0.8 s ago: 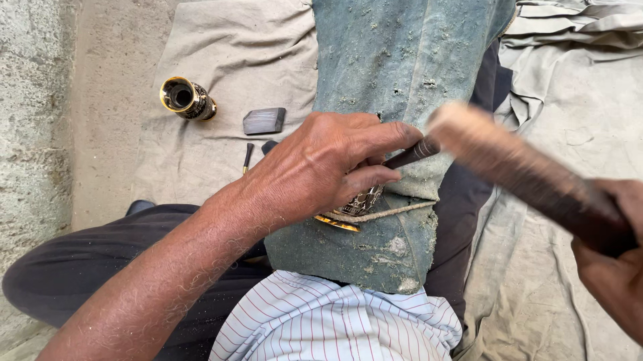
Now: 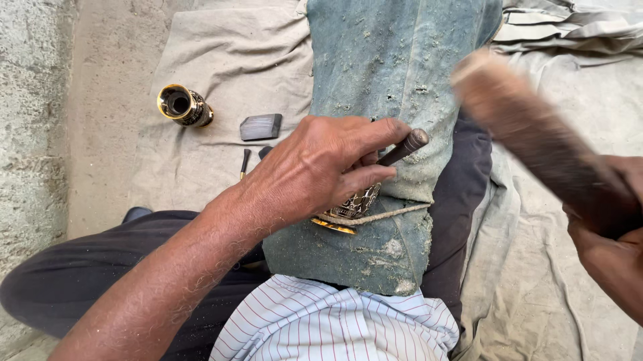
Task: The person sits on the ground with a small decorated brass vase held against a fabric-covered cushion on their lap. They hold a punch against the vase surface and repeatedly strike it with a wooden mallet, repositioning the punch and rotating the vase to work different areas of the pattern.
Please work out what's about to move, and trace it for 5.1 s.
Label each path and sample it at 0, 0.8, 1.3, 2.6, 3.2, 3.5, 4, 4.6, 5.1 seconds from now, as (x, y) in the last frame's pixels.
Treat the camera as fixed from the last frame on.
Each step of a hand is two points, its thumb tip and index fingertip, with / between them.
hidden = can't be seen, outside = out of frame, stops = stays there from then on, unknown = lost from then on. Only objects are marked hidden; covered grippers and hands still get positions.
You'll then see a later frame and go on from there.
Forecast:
engraved round-bellied brass vase: (352, 198) (352, 198) (352, 198) (352, 198) (352, 198) (332, 189) (329, 221) (350, 202) (339, 211)
dark metal punch: (399, 150) (401, 146) (403, 147) (323, 146) (306, 193) (307, 192) (315, 270) hidden hidden
flat wooden mallet stick: (548, 148) (547, 143) (601, 128) (478, 243) (380, 302) stops
thin beige rope: (360, 221) (360, 221) (360, 221) (360, 221) (347, 219) (347, 216) (324, 256) (352, 252) (363, 254)
left hand: (390, 178)/(401, 136) (390, 174)/(408, 130) (390, 172)/(413, 122) (331, 172)/(328, 125) (329, 216)/(315, 181) (331, 228)/(311, 180) (315, 267)/(302, 262) (334, 251)/(346, 221) (337, 275)/(341, 254)
right hand: (596, 234)/(595, 213) (575, 217)/(575, 183) (555, 203)/(572, 176) (461, 275)/(477, 254) (397, 223)/(400, 193) (365, 155)/(370, 135) (362, 258)/(365, 257) (373, 270)/(373, 266) (376, 252)/(395, 218)

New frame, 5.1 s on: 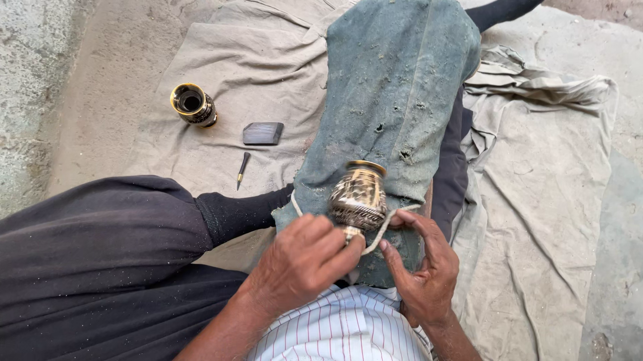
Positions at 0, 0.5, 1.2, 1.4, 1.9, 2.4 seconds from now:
engraved round-bellied brass vase: (360, 199) (367, 182) (362, 185) stops
dark metal punch: hidden hidden (354, 326) (359, 291) (359, 266) (327, 159)
flat wooden mallet stick: (423, 241) (423, 241) (423, 241) (432, 249) (467, 252) (457, 246)
thin beige rope: (374, 244) (376, 227) (358, 209) stops
left hand: (355, 258)/(361, 236) (368, 241)/(373, 223) (350, 334)/(365, 310) (353, 310)/(365, 287) (363, 292)/(366, 264) (332, 184)/(336, 165)
right hand: (383, 245)/(403, 212) (382, 229)/(386, 207) (429, 242)/(437, 220) (410, 270)/(425, 232) (466, 276)/(456, 241) (436, 289)/(454, 258)

